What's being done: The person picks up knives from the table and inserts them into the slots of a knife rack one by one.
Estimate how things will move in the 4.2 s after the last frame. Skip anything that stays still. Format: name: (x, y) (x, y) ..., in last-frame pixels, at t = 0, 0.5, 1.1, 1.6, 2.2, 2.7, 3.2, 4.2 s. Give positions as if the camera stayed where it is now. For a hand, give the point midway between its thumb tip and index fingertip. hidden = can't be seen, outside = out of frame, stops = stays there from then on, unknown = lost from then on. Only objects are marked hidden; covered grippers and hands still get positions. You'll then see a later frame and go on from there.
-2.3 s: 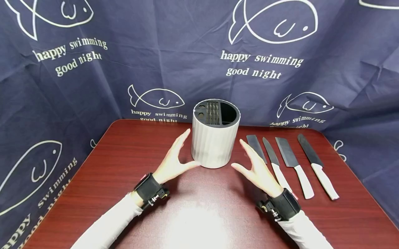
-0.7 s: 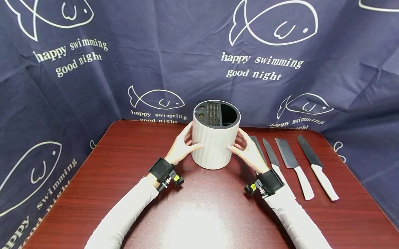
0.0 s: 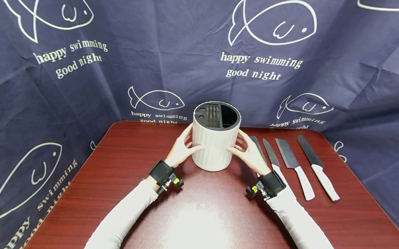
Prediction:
white ribbed cylindrical knife holder: (215, 138) (216, 142) (216, 147) (217, 150) stops
left hand: (196, 134) (197, 138) (196, 145) (197, 148) stops
right hand: (231, 138) (232, 142) (234, 149) (234, 152) (235, 155) (236, 155) (242, 160) (259, 167)

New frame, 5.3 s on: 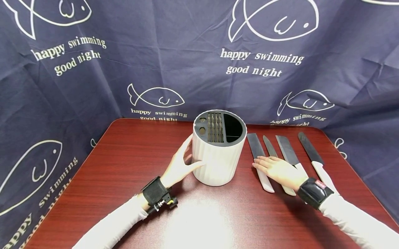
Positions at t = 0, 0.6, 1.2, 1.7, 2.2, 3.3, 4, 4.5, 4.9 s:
broad knife with pale pink handle: (258, 155) (259, 157) (259, 158) (258, 157) (257, 152) (264, 144) (270, 136) (275, 133) (285, 127)
right hand: (260, 167) (257, 172) (259, 173) (258, 172) (259, 164) (268, 149) (277, 138) (286, 131) (301, 123)

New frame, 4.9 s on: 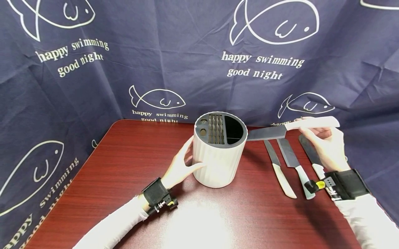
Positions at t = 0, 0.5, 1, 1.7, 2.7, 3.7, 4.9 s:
broad knife with pale pink handle: (286, 129) (295, 124) (305, 118) (313, 111) (292, 112) (273, 111) (264, 102)
right hand: (301, 126) (313, 120) (328, 115) (337, 105) (313, 104) (292, 100) (280, 88)

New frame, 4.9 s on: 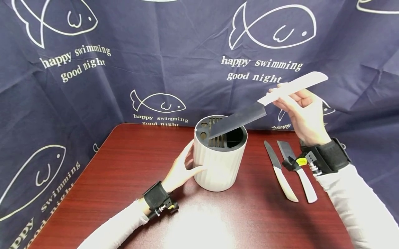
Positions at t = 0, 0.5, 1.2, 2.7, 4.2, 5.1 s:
broad knife with pale pink handle: (263, 105) (258, 100) (254, 95) (224, 113) (217, 119) (214, 121)
right hand: (278, 91) (271, 83) (264, 77) (226, 103) (214, 121) (211, 123)

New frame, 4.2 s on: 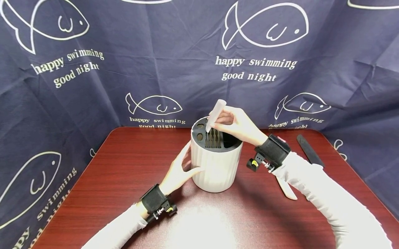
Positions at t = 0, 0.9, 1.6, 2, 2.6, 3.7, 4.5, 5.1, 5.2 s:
right hand: (209, 121) (207, 124) (226, 121) (241, 124) (257, 131) (269, 155) (277, 166) (281, 171) (280, 171)

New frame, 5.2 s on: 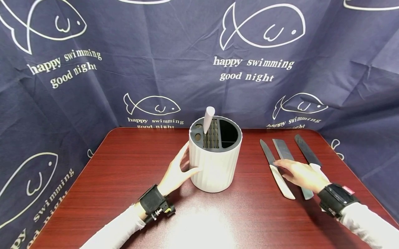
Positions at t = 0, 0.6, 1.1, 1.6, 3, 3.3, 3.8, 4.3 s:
small pointed knife with cream handle: (273, 166) (273, 166) (273, 165) (273, 165) (272, 163) (272, 159) (274, 156) (278, 152)
right hand: (278, 171) (277, 174) (276, 175) (276, 177) (272, 170) (273, 165) (275, 161) (281, 157)

